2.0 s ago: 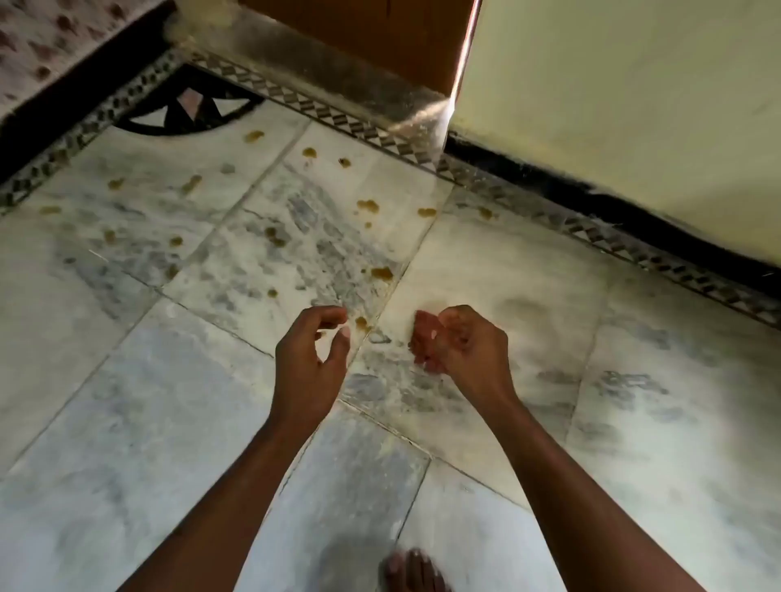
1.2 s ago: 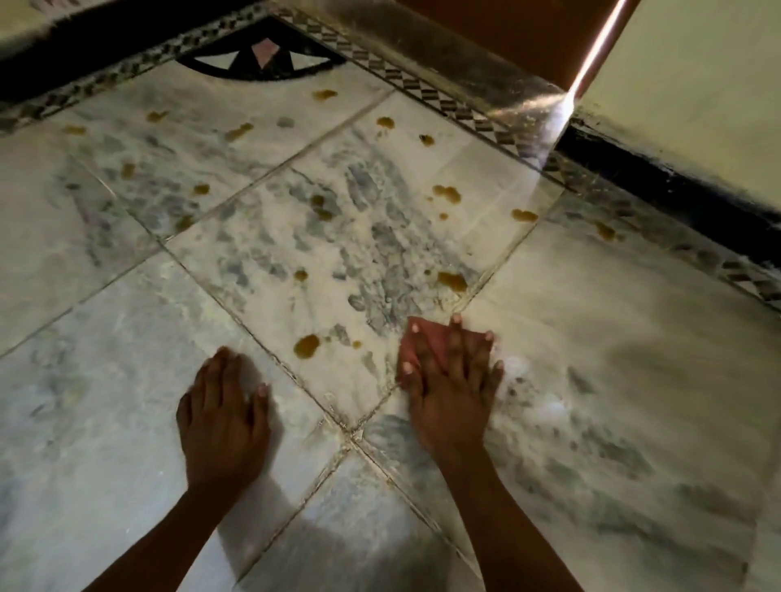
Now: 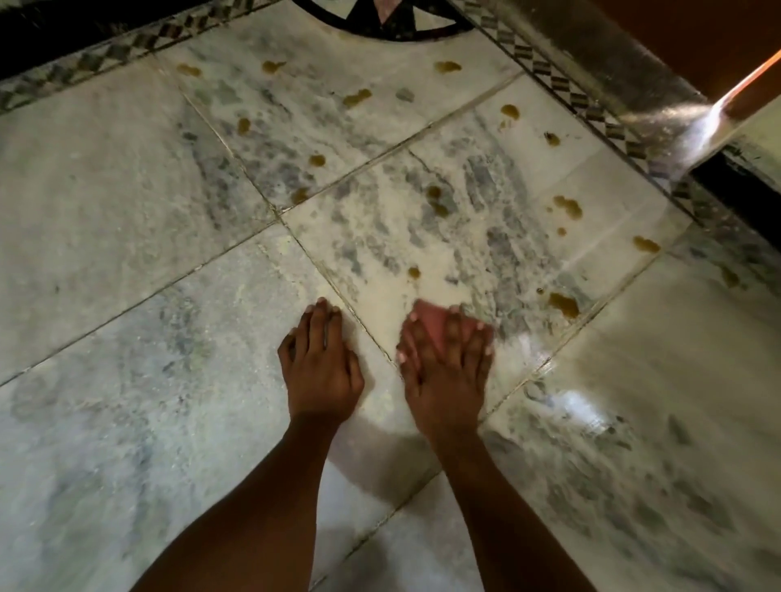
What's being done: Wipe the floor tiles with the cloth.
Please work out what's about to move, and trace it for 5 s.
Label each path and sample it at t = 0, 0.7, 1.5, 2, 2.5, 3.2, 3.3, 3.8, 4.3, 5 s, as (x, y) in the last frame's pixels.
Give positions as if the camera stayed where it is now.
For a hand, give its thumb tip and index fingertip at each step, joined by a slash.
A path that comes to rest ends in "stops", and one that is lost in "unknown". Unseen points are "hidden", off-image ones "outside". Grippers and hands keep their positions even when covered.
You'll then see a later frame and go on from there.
small reddish-pink cloth: (444, 332) (503, 404) (420, 340) (407, 309) (409, 282) (381, 227) (352, 244) (339, 228) (320, 203) (346, 161)
left hand: (347, 350)/(330, 314) (344, 349)/(329, 317) (283, 287)/(253, 257) (282, 280)/(254, 259) (279, 281)/(251, 258) (280, 276)/(253, 253) (279, 276)/(252, 252) (221, 210)/(202, 192) stops
right hand: (408, 354)/(425, 313) (477, 421)/(508, 383) (381, 364)/(402, 326) (378, 335)/(391, 298) (373, 306)/(398, 267) (334, 241)/(365, 214) (320, 273)/(337, 236) (306, 253)/(323, 218) (295, 229)/(311, 193) (311, 166)/(338, 145)

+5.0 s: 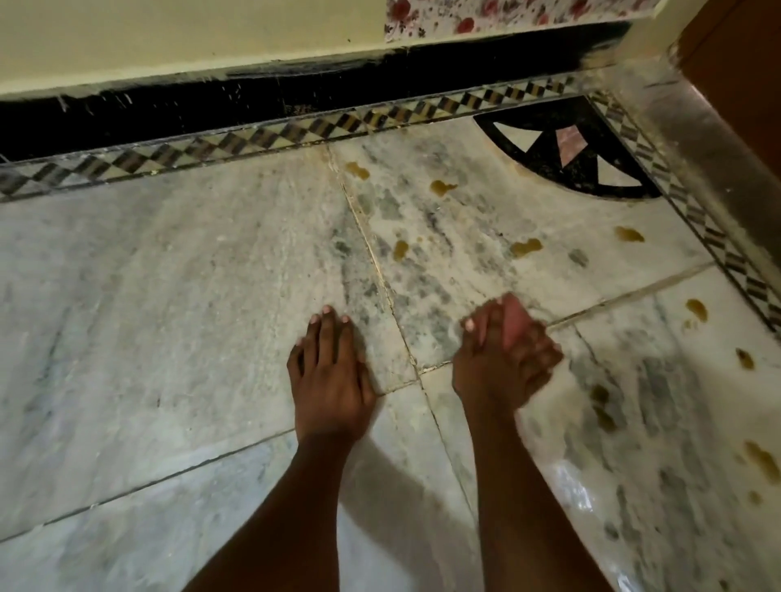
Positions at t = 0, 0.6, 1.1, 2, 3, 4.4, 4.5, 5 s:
small reddish-pink cloth: (511, 330) (449, 283) (408, 262) (379, 212) (355, 194) (384, 147) (361, 172) (397, 157)
left hand: (356, 358)/(339, 320) (333, 261)/(312, 229) (328, 258)/(309, 228) stops
right hand: (471, 324)/(503, 304) (417, 294)/(428, 264) (376, 280)/(384, 250) (359, 233)/(359, 209) (343, 214)/(336, 190) (364, 156)/(367, 134) (345, 188)/(339, 164) (375, 171)/(377, 146)

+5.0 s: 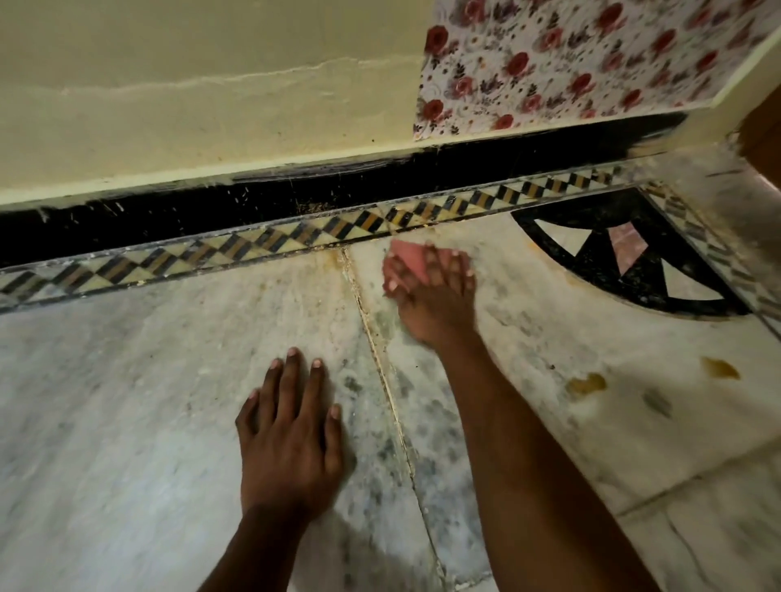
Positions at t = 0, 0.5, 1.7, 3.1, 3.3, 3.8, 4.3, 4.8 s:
small reddish-pink cloth: (423, 265) (451, 298) (463, 350) (566, 410) (564, 346) (558, 315) (538, 288) (516, 270)
left hand: (331, 410)/(314, 363) (333, 408)/(315, 361) (332, 409)/(313, 363) (436, 396)/(401, 351) (430, 395)/(399, 354) (423, 397)/(395, 353) stops
right hand: (397, 282)/(401, 251) (421, 317)/(426, 283) (475, 353)/(481, 325) (545, 418)/(561, 371) (533, 339)/(570, 318) (530, 300)/(568, 286) (514, 271)/(551, 262) (492, 260)/(530, 246)

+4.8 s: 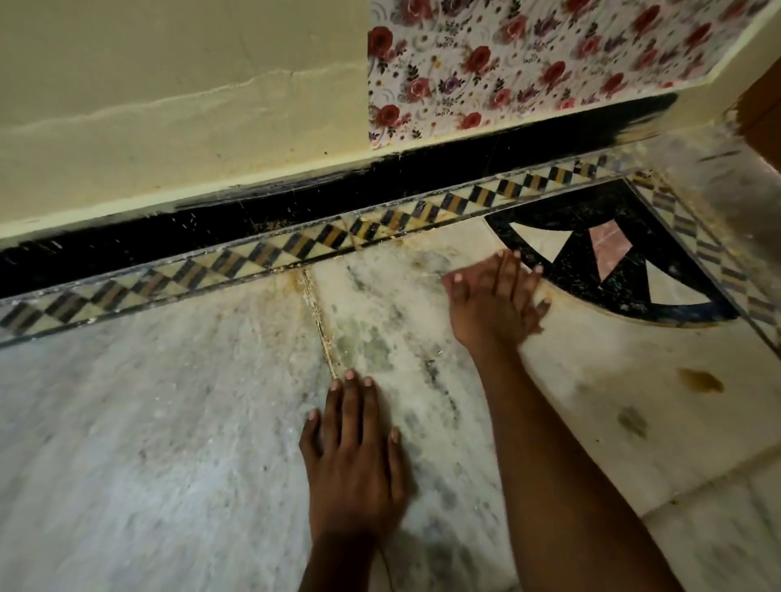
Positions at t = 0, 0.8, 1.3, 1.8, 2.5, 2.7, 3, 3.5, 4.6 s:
small reddish-pink cloth: (488, 283) (516, 401) (579, 493) outside outside outside outside outside outside
left hand: (387, 435)/(361, 384) (392, 436)/(365, 387) (396, 447)/(374, 401) outside/(534, 520) outside/(551, 586) outside/(550, 582) outside outside outside
right hand: (462, 275)/(504, 255) (494, 414)/(510, 361) (557, 504)/(570, 445) outside/(667, 573) outside outside outside outside outside

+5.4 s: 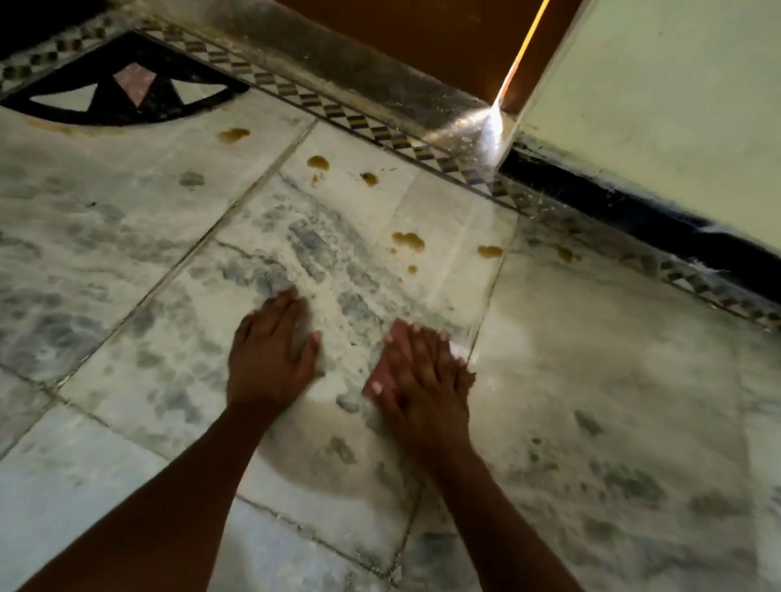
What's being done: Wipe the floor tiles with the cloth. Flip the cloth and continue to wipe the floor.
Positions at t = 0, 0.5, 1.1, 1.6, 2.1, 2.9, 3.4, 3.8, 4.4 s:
small reddish-pink cloth: (409, 360) (404, 316) (463, 413) (463, 339) (459, 364) (490, 374) (492, 345) (487, 352) (461, 391)
left hand: (316, 331)/(301, 300) (311, 333)/(298, 302) (313, 336)/(297, 306) (316, 332)/(300, 302) (309, 339)/(302, 311) (479, 407)/(476, 396) (472, 370)/(479, 378) (502, 270)/(505, 281) (426, 295)/(414, 334)
right hand: (384, 382)/(398, 337) (377, 325)/(403, 288) (426, 434)/(454, 379) (423, 357)/(451, 309) (432, 382)/(431, 344) (535, 352)/(486, 333) (530, 333)/(483, 310) (500, 331)/(482, 317) (487, 345)/(478, 358)

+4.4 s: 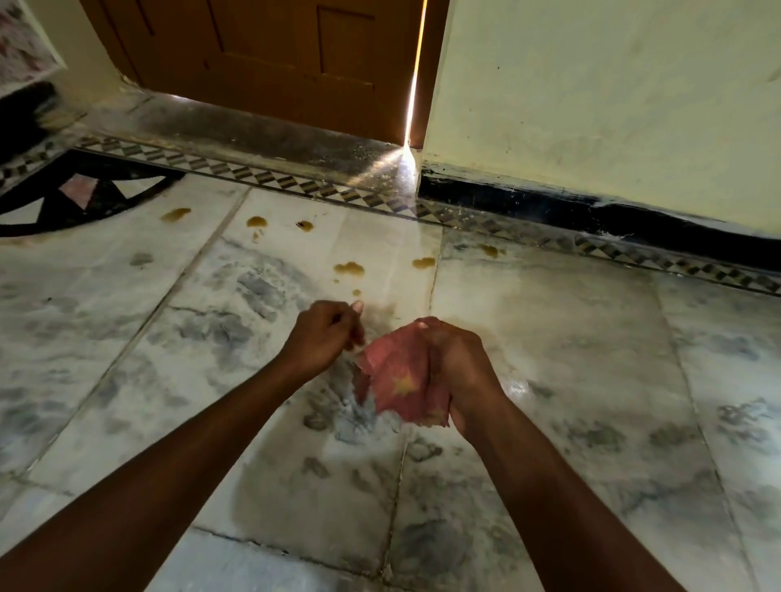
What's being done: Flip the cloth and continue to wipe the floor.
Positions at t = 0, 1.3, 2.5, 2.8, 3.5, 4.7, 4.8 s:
small reddish-pink cloth: (402, 372) (397, 334) (401, 326) (405, 296) (397, 300) (393, 244) (363, 269)
left hand: (361, 302)/(360, 339) (368, 320)/(366, 305) (304, 324)/(297, 298) (300, 317)/(287, 293) (300, 318)/(286, 292) (300, 316)/(291, 294) (302, 315)/(292, 295)
right hand: (417, 329)/(407, 339) (424, 316)/(458, 290) (379, 346)/(389, 321) (373, 304)/(396, 278) (374, 318)/(396, 288) (361, 246)/(386, 230) (337, 288)/(349, 257)

